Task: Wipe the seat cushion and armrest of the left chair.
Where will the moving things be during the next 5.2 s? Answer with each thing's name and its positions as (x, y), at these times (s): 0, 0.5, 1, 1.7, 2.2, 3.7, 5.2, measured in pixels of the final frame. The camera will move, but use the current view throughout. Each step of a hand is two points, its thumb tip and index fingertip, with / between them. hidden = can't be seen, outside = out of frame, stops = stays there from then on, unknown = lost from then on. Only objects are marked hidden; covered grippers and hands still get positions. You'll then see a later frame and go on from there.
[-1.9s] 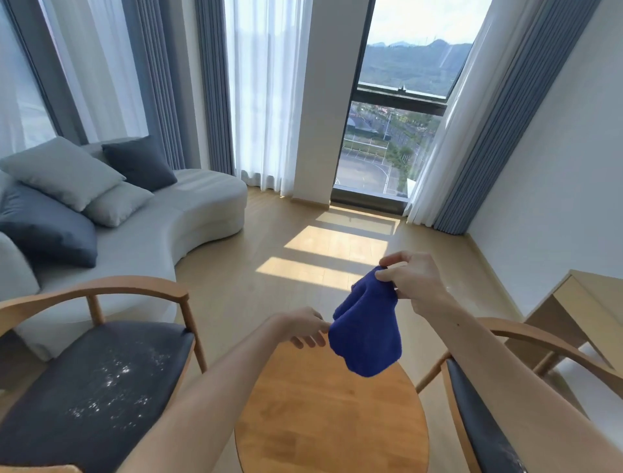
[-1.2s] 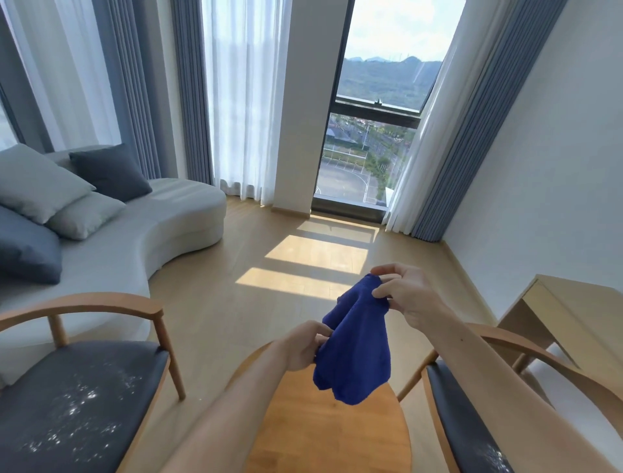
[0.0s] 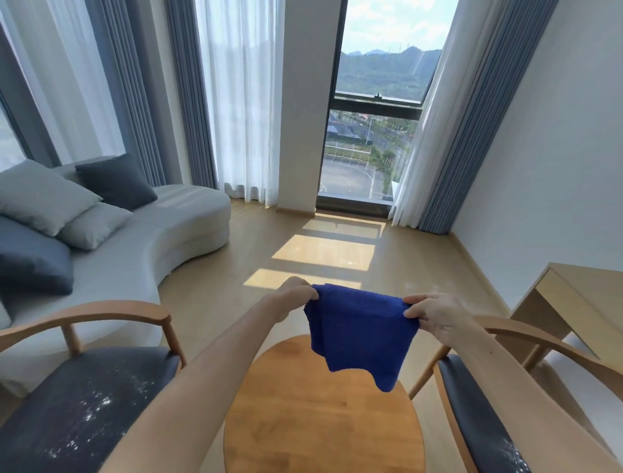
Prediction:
blue cleaning cloth: (361, 331) (366, 326) (377, 333) (359, 323) (359, 321) (346, 305) outside
left hand: (311, 296)/(312, 296) (305, 285)/(310, 284) (330, 302)/(335, 306) (327, 280)/(326, 267) (331, 285)/(329, 263) (323, 276)/(338, 278) outside
right hand: (408, 321)/(402, 305) (398, 297)/(391, 274) (404, 292)/(399, 262) (402, 303)/(400, 287) (409, 292)/(404, 281) (359, 286)/(354, 270) outside

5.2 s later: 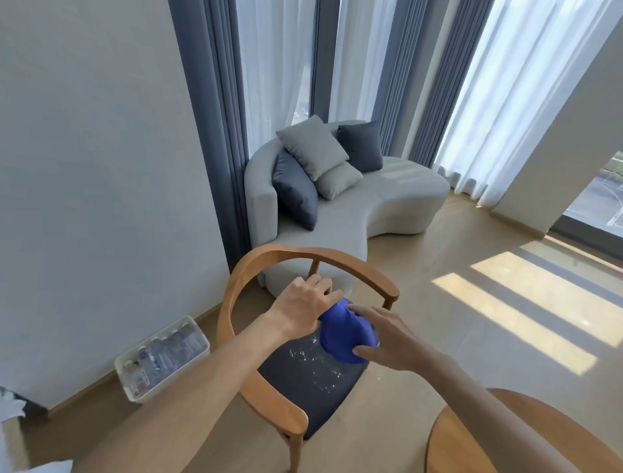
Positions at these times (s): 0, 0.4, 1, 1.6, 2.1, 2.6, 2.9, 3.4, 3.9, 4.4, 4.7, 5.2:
blue cleaning cloth: (346, 332) (329, 315) (325, 311) (327, 286) (323, 295) (322, 305) (295, 352) (326, 327) (358, 308) (275, 371) (324, 360) (361, 330)
left hand: (312, 318)/(330, 301) (309, 316)/(325, 297) (299, 321)/(312, 307) (301, 296)/(314, 281) (290, 301)/(290, 294) (282, 306)/(288, 299) (282, 307)/(288, 300) (282, 307)/(288, 299) (290, 308)/(288, 298) (293, 307)/(293, 300) (309, 318)/(311, 305) (317, 348)/(324, 322)
right hand: (353, 346)/(346, 305) (333, 324)/(329, 297) (339, 315)/(329, 301) (337, 305)/(333, 288) (319, 308)/(317, 293) (319, 313)/(313, 296) (292, 354)/(281, 350) (329, 325)/(319, 326) (353, 311)/(354, 301) (274, 370)/(270, 371) (333, 364)/(319, 362) (361, 339)/(360, 322)

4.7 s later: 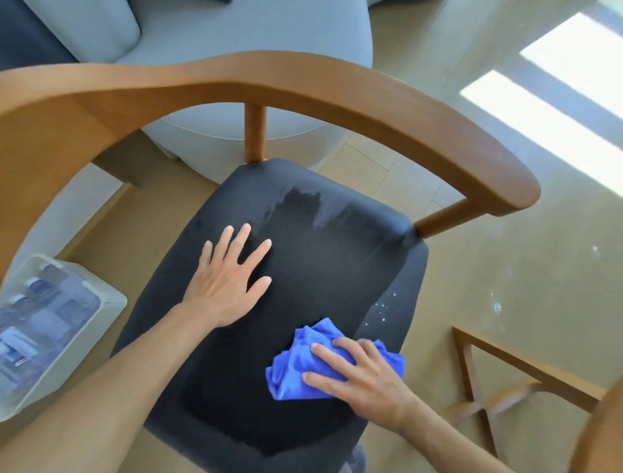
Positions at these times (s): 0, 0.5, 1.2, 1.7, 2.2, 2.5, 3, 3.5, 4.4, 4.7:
blue cleaning cloth: (323, 365) (391, 270) (369, 293) (402, 247) (284, 458) (386, 287) (377, 326) (341, 383) (386, 244) (300, 231)
left hand: (267, 272)/(266, 235) (301, 331)/(305, 268) (286, 341)/(304, 267) (288, 340)/(304, 267) (281, 338)/(303, 268) (283, 338)/(304, 267) (283, 342)/(304, 270) (280, 340)/(301, 269) (280, 376)/(273, 324) (291, 387)/(277, 327)
right hand: (343, 370)/(313, 376) (393, 286)/(388, 252) (398, 299)/(367, 289) (408, 271)/(404, 238) (299, 461)/(278, 464) (410, 297)/(397, 276) (382, 354)/(378, 324) (369, 388)/(339, 375) (388, 263)/(387, 230) (292, 252)/(287, 221)

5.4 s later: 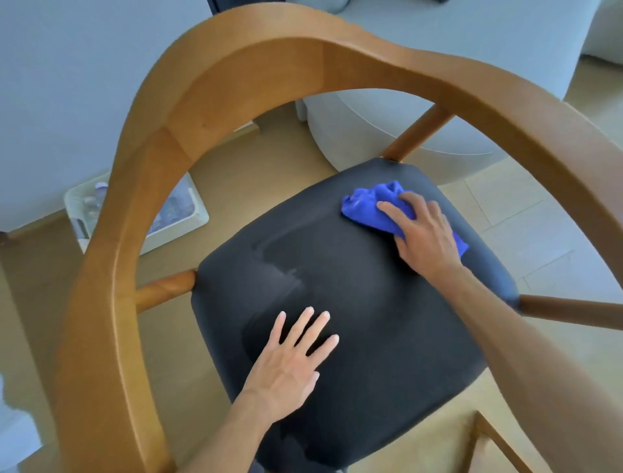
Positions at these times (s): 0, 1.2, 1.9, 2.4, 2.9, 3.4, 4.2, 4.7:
blue cleaning cloth: (391, 213) (320, 285) (266, 417) (377, 345) (280, 220) (284, 207) (447, 273) (372, 332)
left hand: (312, 380)/(328, 337) (207, 261)/(230, 271) (257, 261)/(251, 251) (289, 302)/(272, 261) (315, 364)/(295, 314) (309, 377)/(297, 321) (300, 375)/(293, 324) (345, 328)/(327, 304)
right hand: (401, 234)/(385, 204) (346, 289)/(310, 281) (264, 471)/(233, 439) (410, 345)/(366, 341) (279, 238)/(269, 209) (301, 226)/(277, 207) (426, 299)/(437, 265) (393, 337)/(399, 304)

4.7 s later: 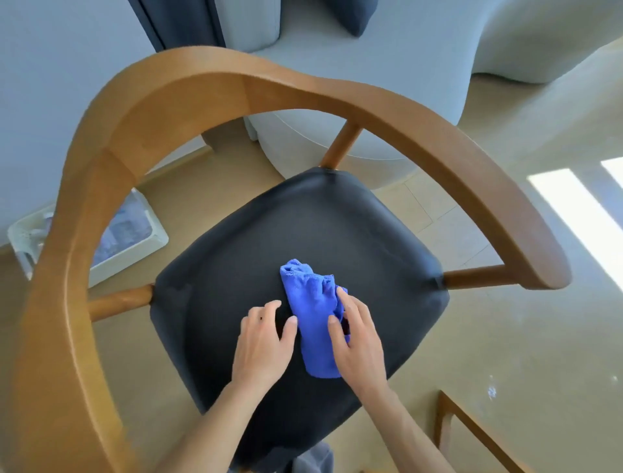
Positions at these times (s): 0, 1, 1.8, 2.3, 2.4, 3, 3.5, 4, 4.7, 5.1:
blue cleaning cloth: (315, 315) (254, 236) (368, 205) (219, 262) (217, 264) (341, 190) (207, 283) (181, 322) (210, 322) (212, 258)
left hand: (292, 314)/(276, 297) (262, 252)/(260, 219) (367, 219)/(380, 203) (222, 283)/(227, 248) (223, 285)/(222, 253) (346, 208)/(351, 184) (217, 298)/(212, 266) (189, 323)/(170, 303) (227, 313)/(202, 298) (229, 261)/(216, 240)
right hand: (333, 316)/(336, 288) (357, 284)/(365, 258) stops

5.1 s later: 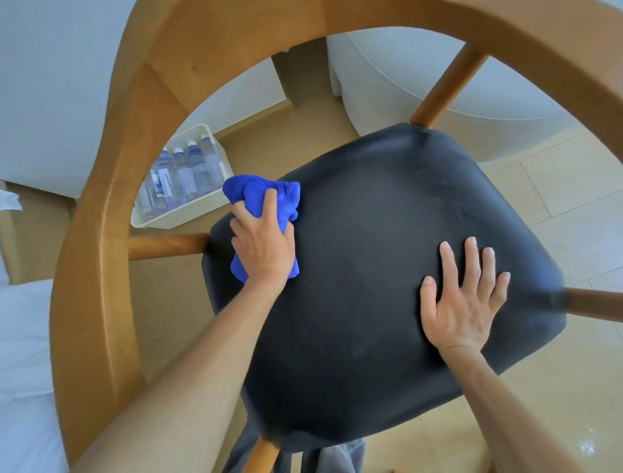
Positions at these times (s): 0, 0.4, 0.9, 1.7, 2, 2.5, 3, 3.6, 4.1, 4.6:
blue cleaning cloth: (264, 216) (357, 375) (309, 165) (408, 311) (404, 309) (474, 297) (476, 287) (345, 297) (490, 278) (545, 292)
left hand: (281, 223)/(270, 197) (379, 409)/(375, 363) (317, 168)/(314, 140) (425, 313)/(415, 272) (320, 243)/(321, 215) (324, 273)/(322, 228) (324, 272)/(321, 225) (309, 277)/(321, 227) (320, 276)/(320, 228) (321, 275)/(322, 227)
right hand: (433, 277)/(451, 244) (433, 277)/(452, 246) (434, 276)/(452, 245) (467, 290)/(481, 259) (354, 311)/(389, 278) (494, 330)/(488, 279) (467, 309)/(486, 270) (346, 333)/(332, 288) (521, 308)/(513, 272) (524, 307)/(574, 287)

